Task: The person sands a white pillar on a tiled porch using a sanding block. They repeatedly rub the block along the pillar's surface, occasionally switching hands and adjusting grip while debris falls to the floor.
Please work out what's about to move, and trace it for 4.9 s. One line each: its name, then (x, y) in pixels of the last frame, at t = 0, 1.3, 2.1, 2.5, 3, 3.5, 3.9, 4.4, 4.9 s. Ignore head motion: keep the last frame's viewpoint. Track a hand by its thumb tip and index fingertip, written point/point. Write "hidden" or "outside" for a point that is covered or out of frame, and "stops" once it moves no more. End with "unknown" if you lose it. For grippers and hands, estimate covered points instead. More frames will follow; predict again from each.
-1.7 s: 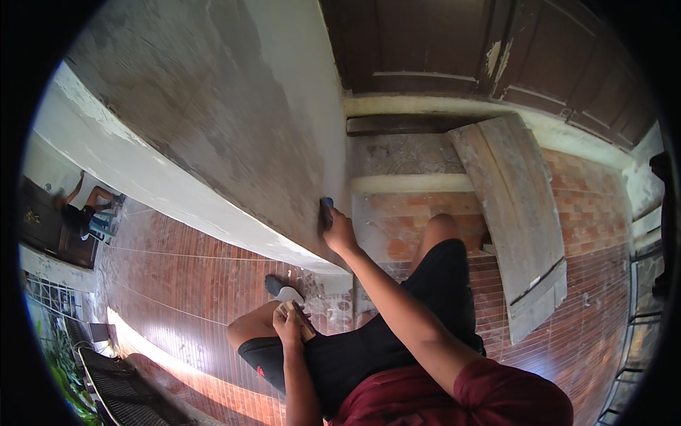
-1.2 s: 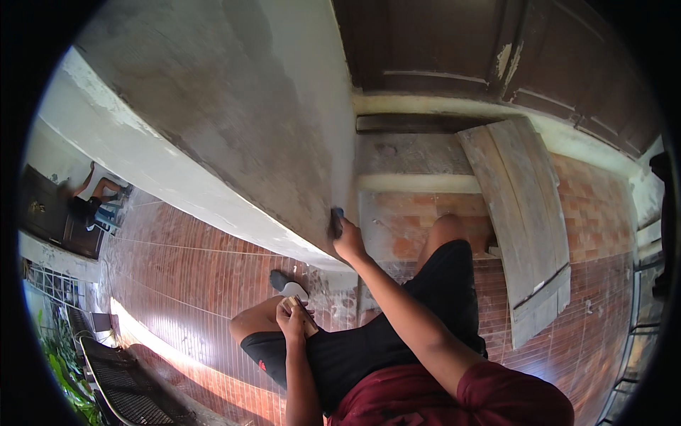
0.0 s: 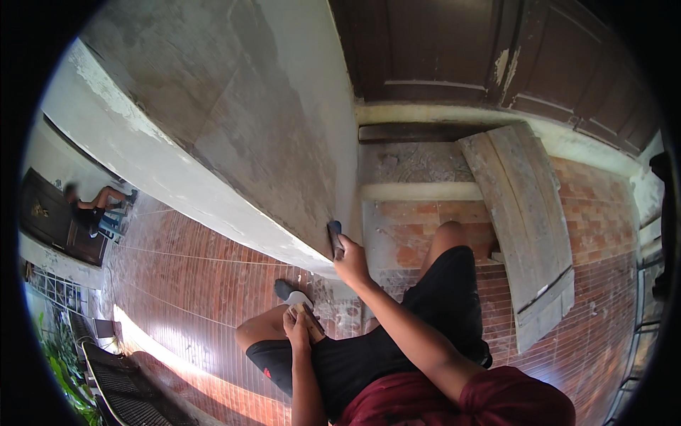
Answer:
blue sanding block with grey sandpaper: (335, 239) (340, 249) (342, 253) (342, 254) (338, 247) (338, 232) stops
right hand: (339, 248)/(339, 234) (337, 263)/(336, 251) (341, 266)/(339, 256) (338, 270)/(339, 260) (339, 258)/(337, 248) (340, 243)/(337, 231) (336, 241)/(335, 231) (335, 238)/(335, 227) (336, 236)/(335, 224)

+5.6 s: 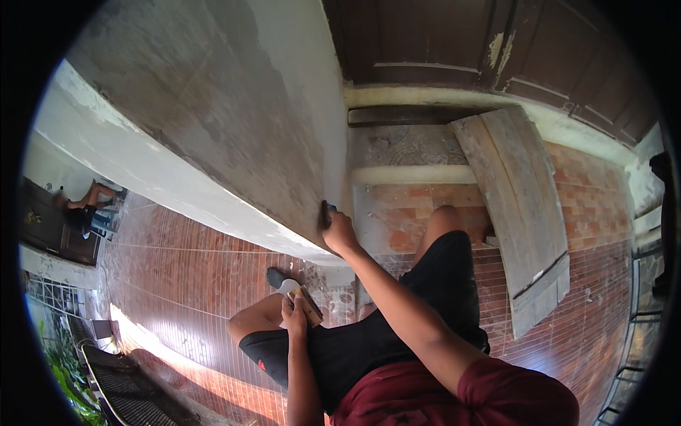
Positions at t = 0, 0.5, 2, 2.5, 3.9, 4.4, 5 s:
blue sanding block with grey sandpaper: (328, 214) (355, 240) (382, 236) (350, 274) (344, 283) (349, 279) (327, 214)
brown wooden sanding block: (309, 307) (310, 310) (321, 295) (326, 292) (327, 300) (333, 296) (320, 301)
left hand: (298, 295)/(298, 295) (297, 297)/(301, 299) (327, 291)/(317, 284) (333, 291)/(324, 284) (337, 293)/(330, 292) (342, 289)/(329, 289) (311, 286)/(311, 287)
right hand: (325, 223)/(326, 212) (351, 236)/(351, 241) (380, 246)/(381, 248) (354, 281)/(358, 281) (349, 285)/(349, 287) (348, 286)/(346, 281) (326, 221)/(325, 204)

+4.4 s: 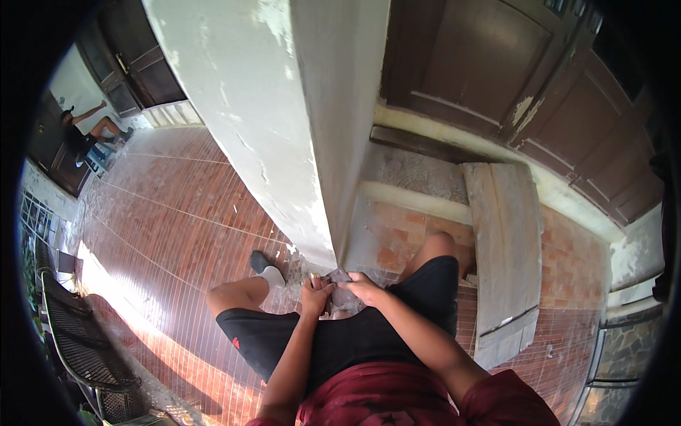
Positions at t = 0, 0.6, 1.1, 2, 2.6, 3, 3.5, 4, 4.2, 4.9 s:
blue sanding block with grey sandpaper: (340, 277) (342, 209) (343, 204) (342, 189) (345, 187) (346, 191) (345, 203) (339, 232) (357, 244) (388, 213)
brown wooden sanding block: (320, 290) (307, 291) (305, 297) (307, 298) (310, 299) (310, 299) (310, 298) (310, 301) (305, 301) (263, 252)
left hand: (332, 285)/(318, 283) (304, 274)/(301, 276) (296, 279)/(299, 282) (305, 280)/(303, 283) (309, 281)/(306, 281) (309, 282)/(306, 281) (309, 281)/(306, 281) (310, 283)/(308, 284) (309, 285)/(305, 286) (276, 243)/(236, 229)
right hand: (338, 283)/(336, 279) (340, 215)/(343, 199) (342, 209)/(342, 197) (342, 196)/(344, 181) (347, 192)/(348, 179) (346, 189)/(347, 182) (345, 202)/(345, 201) (340, 227)/(339, 229) (353, 243)/(355, 240) (389, 218)/(386, 211)

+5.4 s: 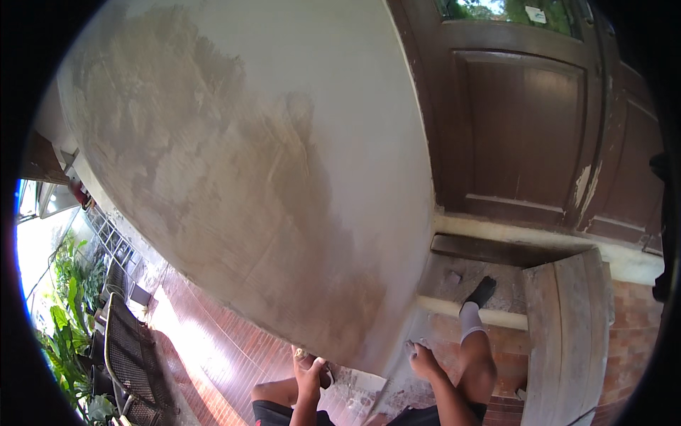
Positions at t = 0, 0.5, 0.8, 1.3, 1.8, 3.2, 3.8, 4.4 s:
blue sanding block with grey sandpaper: (411, 349) (418, 353) (404, 316) (334, 162) (354, 146) (415, 322) (403, 378) (393, 411)
brown wooden sanding block: (316, 368) (330, 381) (351, 409) (359, 402) (357, 411) (350, 412) (363, 407) (373, 405)
left hand: (323, 359)/(304, 342) (335, 372)/(317, 359) (358, 401)/(361, 398) (361, 393)/(367, 400) (361, 399)/(362, 399) (352, 397)/(354, 399) (363, 396)/(365, 393) (373, 401)/(374, 395)
right hand: (413, 354)/(414, 348) (417, 356)/(421, 351) (402, 323)/(408, 300) (347, 183)/(325, 129) (346, 159)/(349, 135) (415, 327)/(420, 311) (399, 409)/(401, 395) (391, 417)/(397, 405)

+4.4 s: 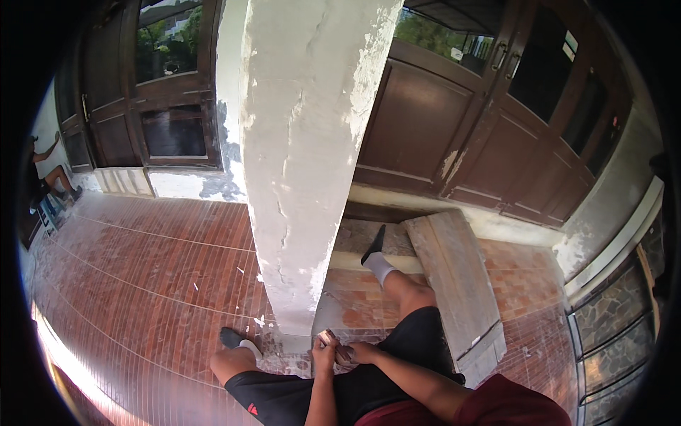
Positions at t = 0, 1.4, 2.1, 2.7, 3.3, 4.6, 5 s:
blue sanding block with grey sandpaper: (347, 353) (340, 342) (326, 332) (329, 331) (330, 332) (334, 355) (357, 335)
brown wooden sanding block: (335, 346) (328, 354) (305, 354) (265, 138) (302, 69) (311, 359) (321, 370)
left hand: (335, 341)/(331, 336) (330, 346)/(324, 348) (296, 342)/(296, 341) (303, 139)/(256, 120) (356, 92)/(291, 52) (313, 349)/(311, 352) (344, 367)/(338, 367)
right hand: (349, 358)/(346, 347) (343, 347)/(338, 340) (330, 334)/(324, 328) (331, 333)/(327, 329) (334, 334)/(331, 331) (338, 362)/(332, 357) (352, 339)/(354, 336)

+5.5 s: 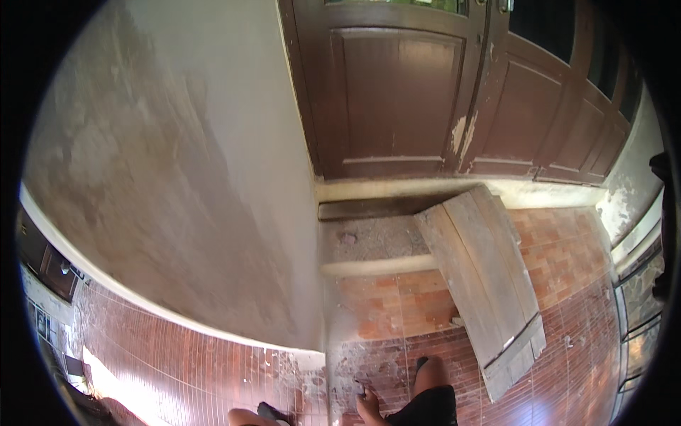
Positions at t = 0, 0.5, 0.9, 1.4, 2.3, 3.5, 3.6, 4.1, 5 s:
blue sanding block with grey sandpaper: (360, 389) (360, 387) (236, 305) (131, 216) (155, 267) (143, 229) (142, 226) (115, 195) (148, 251)
brown wooden sanding block: (333, 406) (347, 414) outside outside (221, 425) outside (155, 400) (254, 398) (248, 410)
left hand: (365, 409)/(361, 409) (356, 414)/(352, 412) outside outside (215, 418)/(216, 417) outside (162, 402)/(156, 397) (264, 403)/(261, 402) (258, 412)/(254, 411)
right hand: (358, 393)/(359, 392) (357, 389)/(357, 384) (235, 316)/(230, 287) (137, 243)/(134, 199) (175, 297)/(148, 265) (145, 243)/(136, 206) (153, 246)/(136, 207) (138, 241)/(127, 204) (154, 268)/(144, 233)

